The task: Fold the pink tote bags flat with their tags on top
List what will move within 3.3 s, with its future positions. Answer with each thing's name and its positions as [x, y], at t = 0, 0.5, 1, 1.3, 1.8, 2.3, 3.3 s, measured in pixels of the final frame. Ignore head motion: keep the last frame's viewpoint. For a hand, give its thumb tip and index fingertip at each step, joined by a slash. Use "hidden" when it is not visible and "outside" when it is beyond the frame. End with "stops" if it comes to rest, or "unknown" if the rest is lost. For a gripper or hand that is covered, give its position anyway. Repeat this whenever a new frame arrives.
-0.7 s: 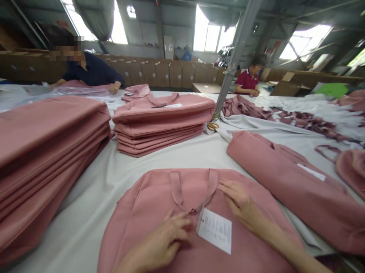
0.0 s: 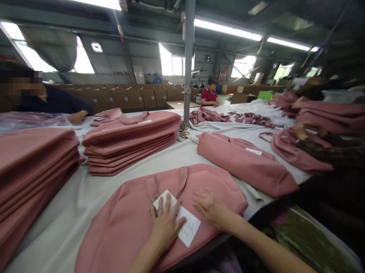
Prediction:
pink tote bag with tags: [165, 216] [165, 216] [193, 204] [207, 196] [216, 191] [219, 186] [210, 189]
left hand: [180, 213]/[179, 197] [178, 218]/[181, 204] [224, 226]/[230, 203] [217, 220]/[221, 205] [227, 213]/[222, 197] [237, 218]/[238, 202] [239, 214]/[241, 195]
right hand: [197, 204]/[189, 201] [219, 195]/[219, 182] [246, 187]/[243, 184] [237, 188]/[239, 194] [232, 191]/[239, 196] [245, 201]/[242, 204] [241, 180]/[239, 184]

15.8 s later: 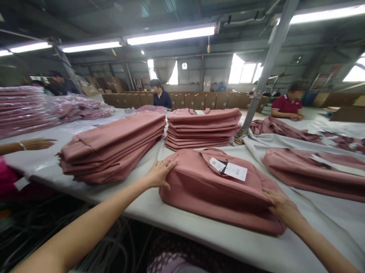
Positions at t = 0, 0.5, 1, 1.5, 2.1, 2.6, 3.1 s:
pink tote bag with tags: [220, 188] [219, 185] [197, 179] [206, 185] [200, 184] [197, 182] [227, 192]
left hand: [170, 185]/[179, 159] [164, 186]/[166, 190] [172, 193]/[188, 191] [172, 199]/[190, 194] [233, 220]/[241, 211] [236, 219]/[239, 214] [223, 205]/[227, 192]
right hand: [270, 203]/[258, 193] [281, 229]/[260, 213] [279, 231]/[259, 211] [276, 244]/[263, 219] [275, 244]/[263, 219] [247, 215]/[242, 195] [272, 234]/[261, 226]

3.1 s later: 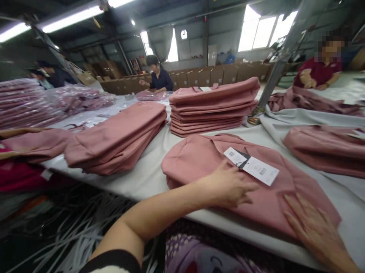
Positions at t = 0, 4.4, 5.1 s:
pink tote bag with tags: [245, 182] [190, 169] [192, 168]
left hand: [243, 200]/[247, 184] [163, 180]/[161, 184] [154, 190]/[150, 175]
right hand: [299, 226]/[284, 216] [175, 194]/[173, 177] [178, 191]/[175, 176]

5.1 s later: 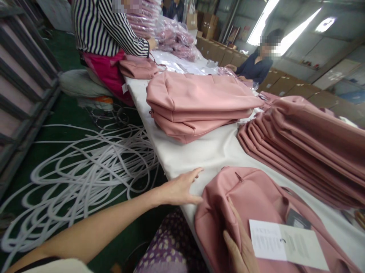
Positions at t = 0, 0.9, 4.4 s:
pink tote bag with tags: [268, 227] [278, 262] [278, 262]
left hand: [201, 199]/[203, 172] [209, 177]/[212, 172] outside
right hand: [228, 232]/[232, 206] [201, 229]/[210, 203] outside

